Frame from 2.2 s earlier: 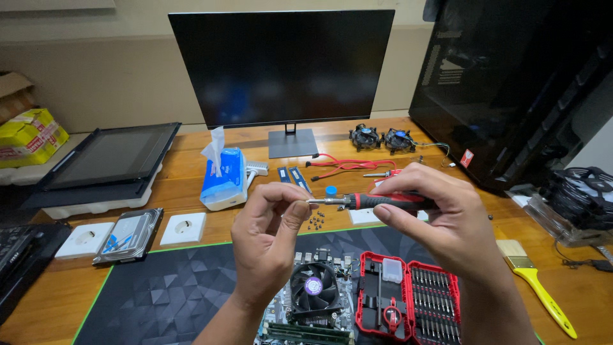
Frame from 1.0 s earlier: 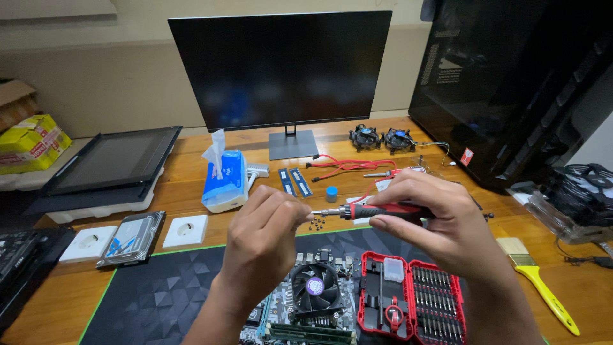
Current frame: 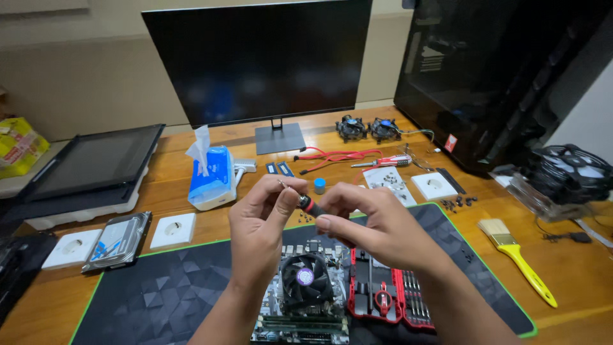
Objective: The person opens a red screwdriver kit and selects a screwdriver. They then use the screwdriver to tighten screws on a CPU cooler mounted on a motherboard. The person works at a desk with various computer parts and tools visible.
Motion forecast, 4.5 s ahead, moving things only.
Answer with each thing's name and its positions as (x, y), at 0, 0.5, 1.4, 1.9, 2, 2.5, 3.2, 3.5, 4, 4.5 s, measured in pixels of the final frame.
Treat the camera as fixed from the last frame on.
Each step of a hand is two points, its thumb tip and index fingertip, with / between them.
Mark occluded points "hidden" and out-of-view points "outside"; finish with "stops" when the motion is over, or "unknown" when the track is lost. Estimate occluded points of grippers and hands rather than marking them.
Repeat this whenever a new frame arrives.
red and black screwdriver: (311, 207) (331, 238) (337, 249) (340, 247) (342, 241) (328, 194) (332, 212) (329, 217) stops
red screwdriver bit case: (395, 287) (395, 287) (396, 240) (403, 238) stops
left hand: (293, 191)/(304, 188) (317, 198)/(331, 212) (331, 210)/(341, 221) (325, 204)/(337, 213) (326, 202)/(338, 210) (279, 185)/(291, 180) (329, 244)/(333, 235) (334, 245)/(334, 245) stops
right hand: (317, 223)/(319, 223) (371, 292)/(366, 251) (411, 267)/(397, 245) (372, 261)/(362, 244) (352, 272)/(345, 245) (348, 207)/(352, 186) (328, 212)/(332, 209) (327, 218)/(331, 217) (324, 220)/(331, 224) (326, 220)/(334, 223)

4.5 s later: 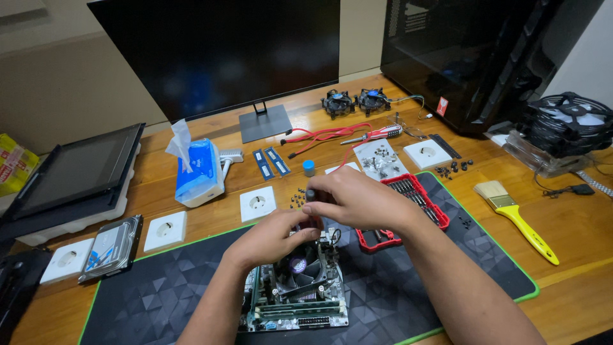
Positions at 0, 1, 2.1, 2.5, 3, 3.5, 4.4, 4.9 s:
right hand: (309, 205)/(318, 207) (318, 207)/(310, 214) (302, 227)/(300, 211) (305, 217)/(310, 209) (307, 222)/(305, 215) (307, 217)/(307, 214) (312, 219)/(306, 217) (306, 218)/(308, 209)

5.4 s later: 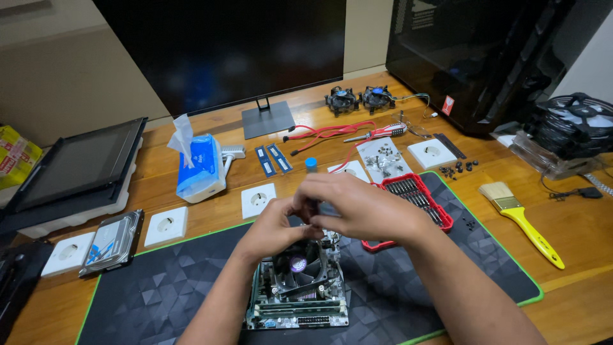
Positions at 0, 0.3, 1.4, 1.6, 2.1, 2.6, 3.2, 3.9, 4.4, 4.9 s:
red and black screwdriver: (312, 208) (314, 205) (320, 204) (315, 233) (315, 248) (315, 249) (316, 250) (318, 251) (313, 258) (316, 258)
left hand: (323, 235)/(316, 223) (329, 239)/(321, 219) (322, 230)/(320, 231) (317, 254)/(320, 251) (315, 268)/(322, 274) (318, 270)/(326, 273) (318, 271)/(321, 273) (321, 272)/(324, 274) (324, 279)/(320, 278) (326, 279)/(318, 280)
right hand: (311, 222)/(305, 213) (308, 215)/(309, 204) (314, 212)/(314, 201) (314, 233)/(313, 225) (309, 250)/(318, 244) (316, 249)/(325, 247) (312, 251)/(322, 249) (307, 253)/(323, 251) (316, 265)/(320, 275) (316, 285)/(316, 275)

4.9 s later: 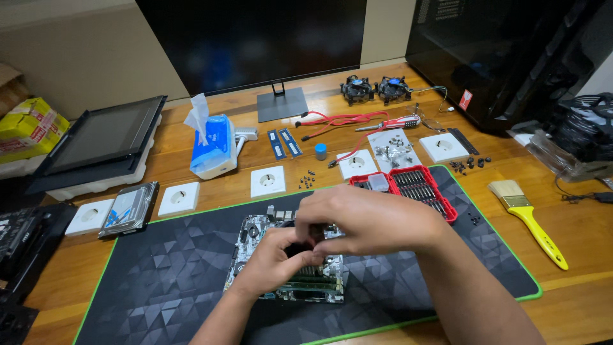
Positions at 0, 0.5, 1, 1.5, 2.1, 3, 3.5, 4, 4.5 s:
right hand: (313, 257)/(314, 247) (304, 228)/(323, 235) (317, 241)/(314, 249) (294, 255)/(324, 243) (312, 248)/(309, 249) (307, 236)/(317, 236) (296, 264)/(313, 246) (312, 238)/(315, 242) (303, 258)/(310, 247)

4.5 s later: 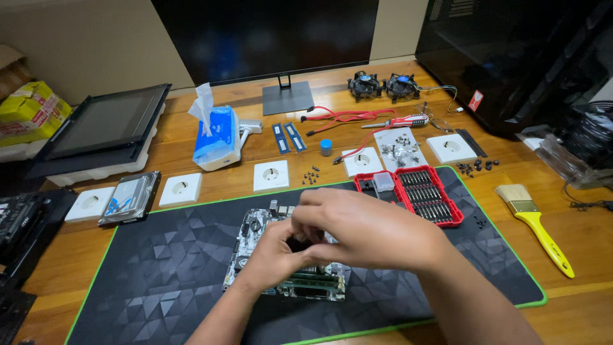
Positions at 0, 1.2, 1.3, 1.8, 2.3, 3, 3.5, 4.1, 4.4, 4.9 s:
red and black screwdriver: (315, 236) (324, 180) (323, 180) (320, 182) (322, 182) (317, 185) stops
left hand: (329, 253)/(314, 251) (323, 204)/(331, 198) (322, 205)/(328, 203) (320, 206)/(326, 204) (320, 206)/(327, 204) (327, 213)/(328, 205) (326, 215)/(319, 209) (326, 212)/(323, 206) (326, 208)/(322, 203) (333, 211)/(322, 201)
right hand: (308, 255)/(316, 244) (323, 186)/(328, 177) (324, 185)/(328, 176) (321, 187)/(325, 180) (323, 186)/(327, 180) (317, 187)/(321, 187) (314, 196)/(312, 193) (314, 192)/(313, 186) (317, 194)/(312, 188) (318, 193)/(319, 184)

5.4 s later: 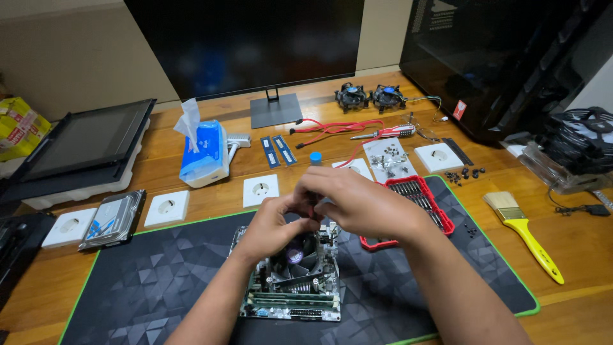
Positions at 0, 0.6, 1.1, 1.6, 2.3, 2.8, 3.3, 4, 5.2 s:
right hand: (316, 208)/(306, 205) (307, 209)/(310, 204) (306, 217)/(307, 193) (309, 210)/(306, 203) (301, 203)/(312, 197) (311, 208)/(302, 205) (305, 212)/(306, 206) (305, 204)/(311, 196) (309, 208)/(307, 203)

